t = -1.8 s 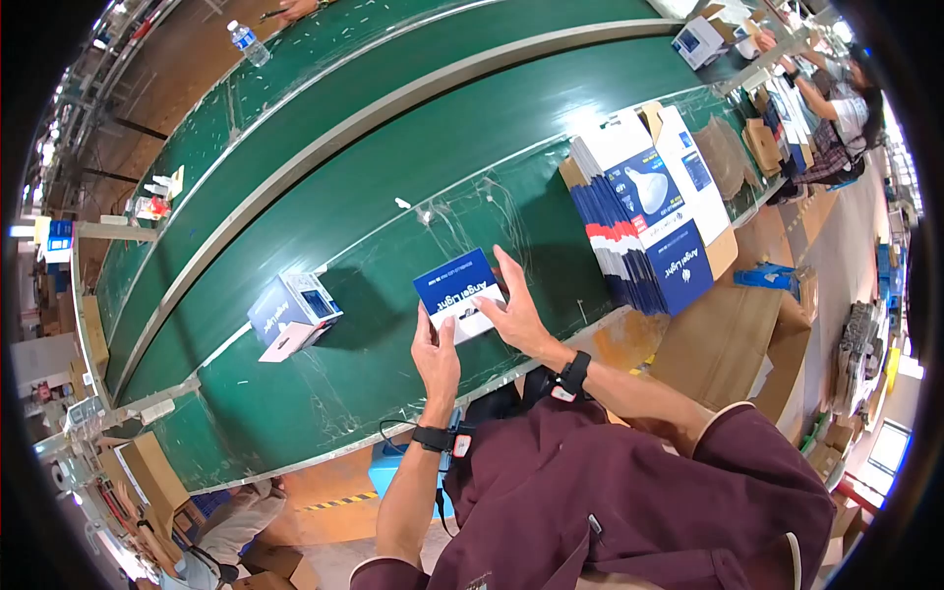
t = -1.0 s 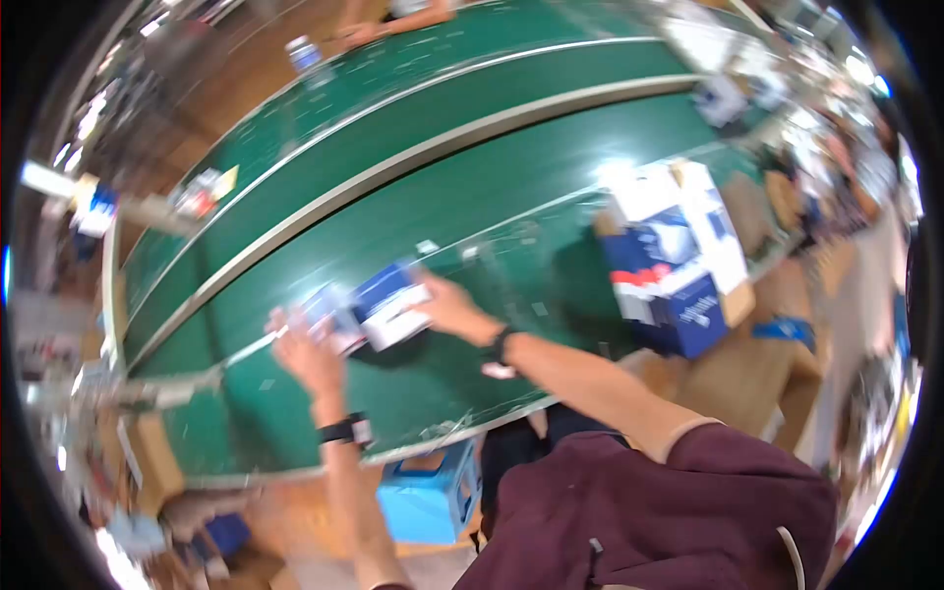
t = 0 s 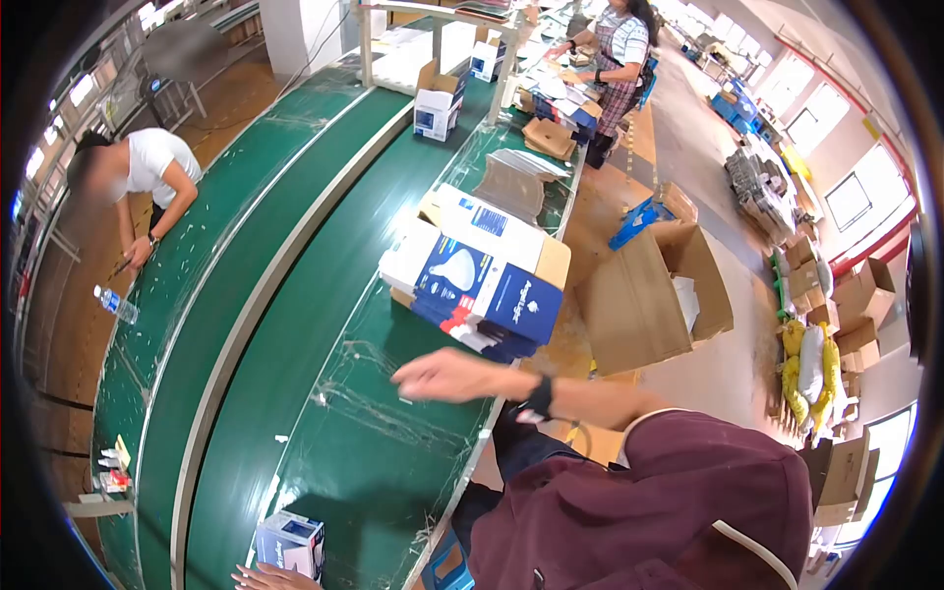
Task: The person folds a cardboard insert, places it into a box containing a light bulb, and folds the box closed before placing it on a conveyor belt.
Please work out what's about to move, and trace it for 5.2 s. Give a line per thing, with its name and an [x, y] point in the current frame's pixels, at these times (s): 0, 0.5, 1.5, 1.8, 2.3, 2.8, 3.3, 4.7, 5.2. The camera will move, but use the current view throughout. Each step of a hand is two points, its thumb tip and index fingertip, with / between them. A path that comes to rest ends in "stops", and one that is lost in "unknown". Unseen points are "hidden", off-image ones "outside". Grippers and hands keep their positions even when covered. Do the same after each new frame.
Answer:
blue and white light bulb box: [437, 108] [437, 108] [408, 124] [350, 174] [351, 436] [346, 458] [356, 449] [367, 438] [347, 442]
left hand: [264, 564]/[238, 565] [426, 392]/[406, 387] [462, 378]/[448, 374] [390, 331]/[362, 324] [381, 472]/[326, 476] [346, 469]/[345, 451] [347, 439]/[355, 435] [272, 444]/[275, 441] [385, 462]/[348, 451]
right hand: [408, 394]/[397, 380] [550, 156]/[551, 158] [417, 113]/[417, 123] [369, 136]/[356, 148] [336, 383]/[340, 385] [371, 448]/[336, 435] [364, 447]/[337, 426] [379, 451]/[341, 423] [376, 464]/[351, 441]

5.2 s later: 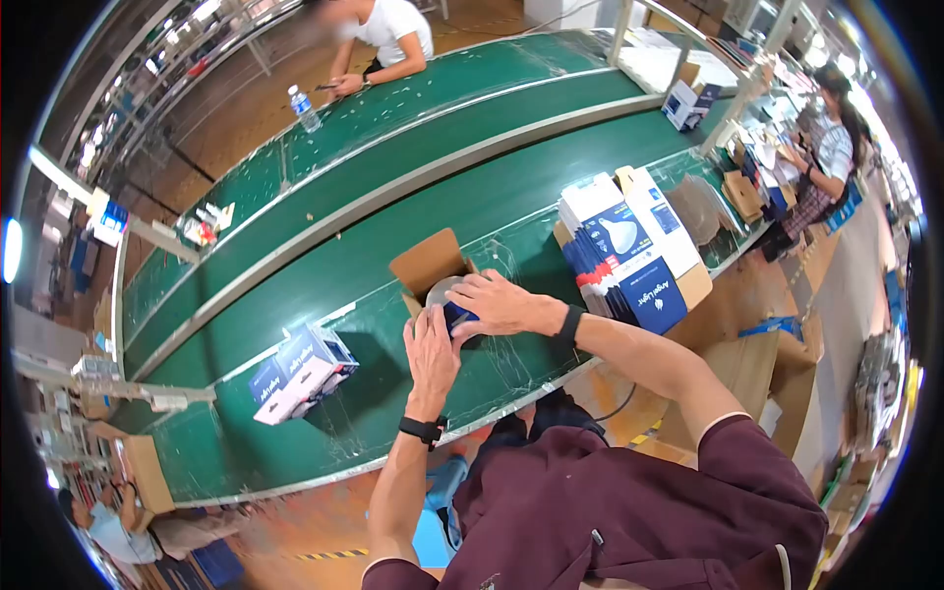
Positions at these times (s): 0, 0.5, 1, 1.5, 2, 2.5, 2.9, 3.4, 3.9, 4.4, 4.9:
blue and white light bulb box: [276, 386] [276, 386] [276, 386] [276, 386] [276, 386] [276, 386] [276, 386] [276, 386] [276, 386] [278, 390] [222, 422]
blue and white light bulb box: [316, 360] [316, 360] [316, 360] [316, 360] [316, 360] [316, 360] [316, 360] [316, 360] [316, 360] [316, 360] [242, 410]
blue and white light bulb box: [448, 299] [457, 308] [460, 323] [465, 331] [463, 335] [455, 342] [455, 339] [460, 339] [475, 333] [366, 329] [276, 399]
left hand: [463, 339]/[443, 307] [460, 349]/[457, 348] [469, 368]/[468, 350] [474, 365]/[476, 327] [454, 374]/[445, 348] [443, 376]/[444, 350] [449, 373]/[441, 345] [431, 325]/[417, 323] [437, 297]/[426, 295] [251, 384]/[236, 392] [184, 446]/[195, 442]
right hand: [457, 330]/[453, 299] [495, 335]/[491, 330] [465, 321]/[462, 294] [451, 280]/[438, 287] [479, 355]/[464, 341] [481, 367]/[465, 352] [480, 368]/[465, 342] [463, 332]/[474, 304] [467, 329]/[474, 300] [360, 322]/[373, 293] [253, 404]/[270, 381]

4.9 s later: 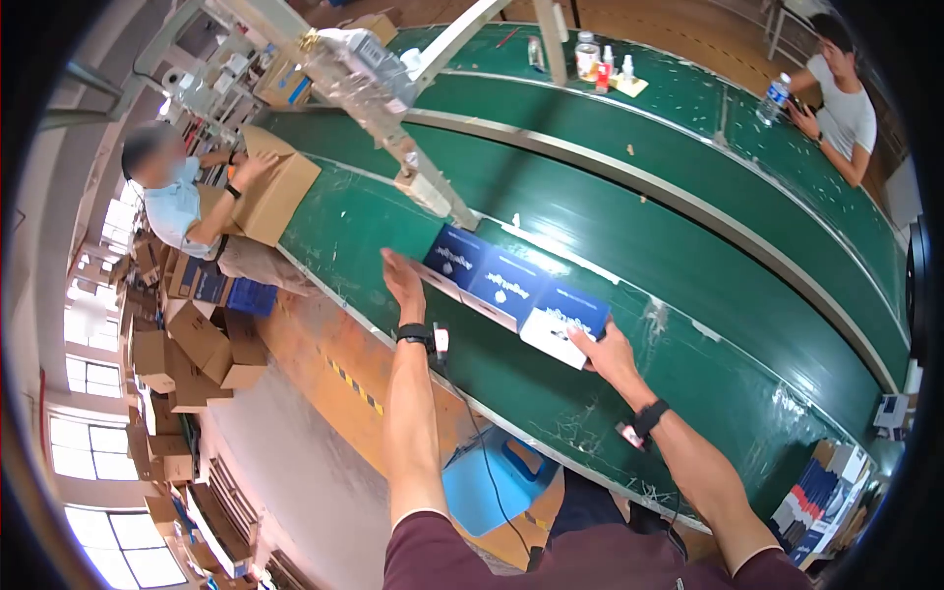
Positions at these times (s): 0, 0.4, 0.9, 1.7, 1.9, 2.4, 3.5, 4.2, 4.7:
blue and white light bulb box: [453, 260] [368, 217] stops
blue and white light bulb box: [504, 286] [403, 233] stops
blue and white light bulb box: [563, 323] [455, 260] stops
blue and white light bulb box: [894, 414] [894, 414] [894, 414] [852, 357] [792, 349] [702, 387] [681, 393] [683, 393] [688, 400]
left hand: [386, 250]/[399, 252] [455, 322]/[446, 323] [666, 435]/[655, 419] [830, 441]/[835, 415] [855, 430]/[863, 380] [770, 482]/[750, 455] [739, 488]/[737, 480] [757, 505]/[788, 485] [718, 503]/[725, 491]
right hand: [570, 332]/[595, 316] [523, 305]/[535, 285] [893, 385]/[898, 384] unknown

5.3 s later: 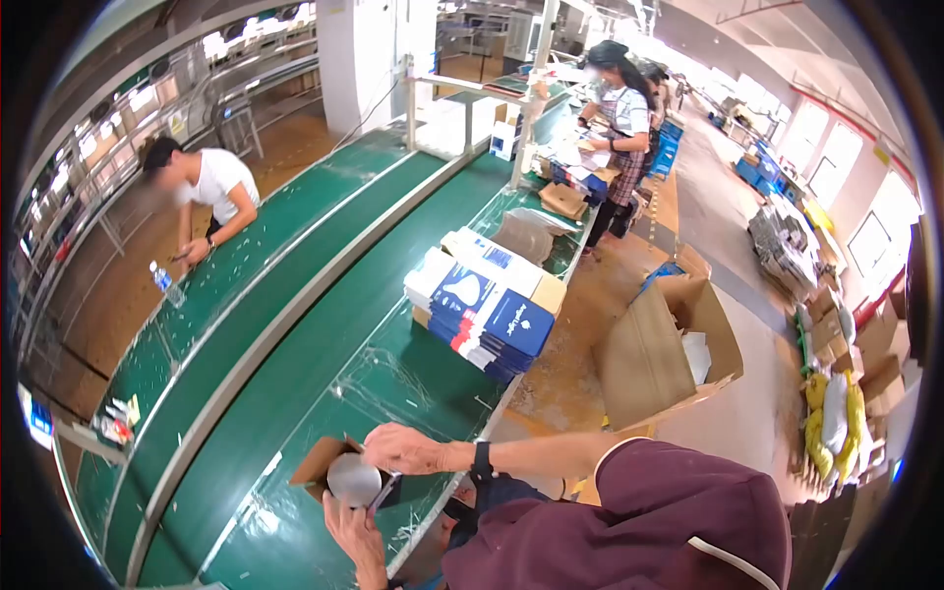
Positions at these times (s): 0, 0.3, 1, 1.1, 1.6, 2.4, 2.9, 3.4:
blue and white light bulb box: [356, 478] [359, 483] [385, 485] [383, 485] [389, 482] [369, 470] [359, 486] [357, 481]
left hand: [366, 512]/[365, 512] [380, 514]/[374, 511] [378, 505]/[375, 486] [382, 497]/[376, 477] [392, 480]/[384, 460] [393, 467]/[380, 452] [348, 512]/[337, 505] [324, 485]/[303, 489]
right hand: [373, 467]/[364, 456] [367, 483]/[355, 454] [357, 510]/[341, 506] [362, 517]/[332, 500] [368, 509]/[346, 500] [392, 498]/[368, 491] [366, 477]/[364, 455] [361, 480]/[358, 455]

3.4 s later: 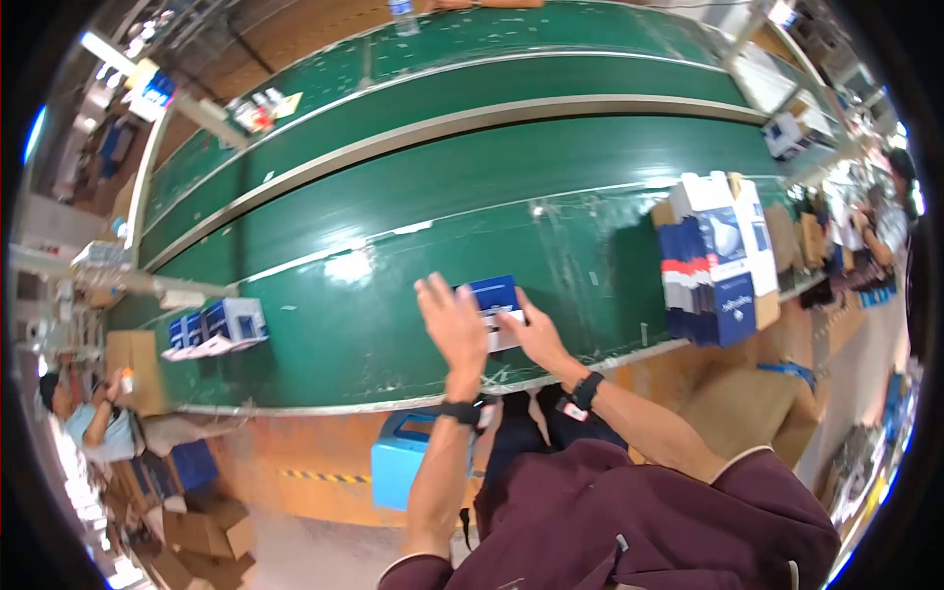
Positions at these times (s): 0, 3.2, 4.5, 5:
blue and white light bulb box: [789, 133] [701, 87] hidden hidden
left hand: [464, 294]/[435, 281] [642, 260]/[621, 246] [622, 345]/[615, 335] [620, 336]/[617, 321]
right hand: [501, 316]/[514, 287] [717, 78]/[711, 79] [580, 337]/[584, 320] [575, 347]/[583, 310]

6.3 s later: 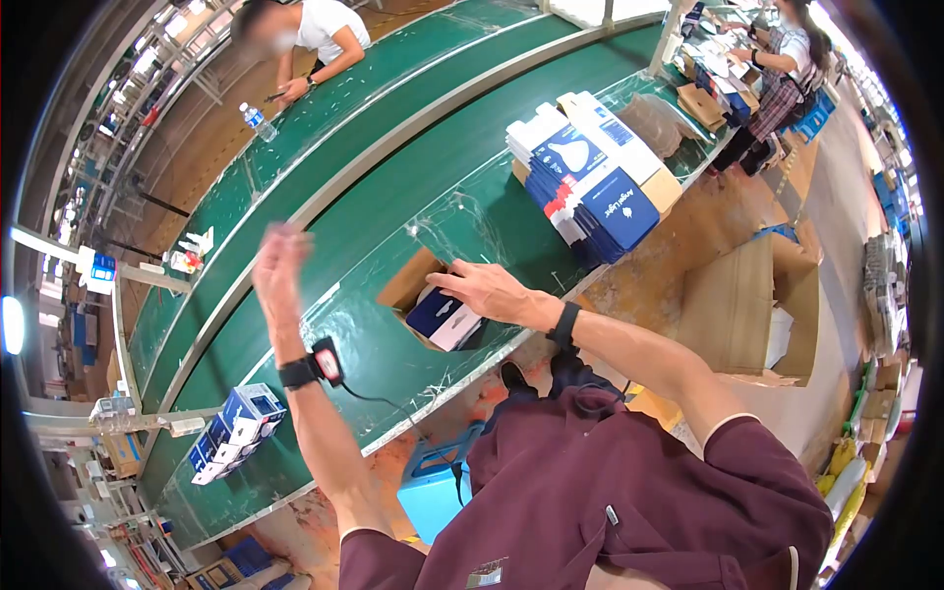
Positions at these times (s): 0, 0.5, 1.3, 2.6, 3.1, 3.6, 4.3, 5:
blue and white light bulb box: [440, 310] [432, 299] [448, 310] [438, 311] [436, 308] [437, 312] [431, 304] [304, 357]
left hand: [302, 252]/[294, 242] [459, 336]/[433, 309] [449, 344]/[446, 336] [454, 346]/[449, 316] [449, 345]/[430, 319] [440, 360]/[431, 326] [419, 308]/[404, 301] [311, 355]/[281, 349]
right hand: [447, 301]/[431, 281] [458, 339]/[444, 298] [461, 334]/[468, 323] [438, 327]/[415, 314] [454, 327]/[437, 317] [485, 335]/[454, 322] [445, 296]/[453, 273] [326, 364]/[332, 367]

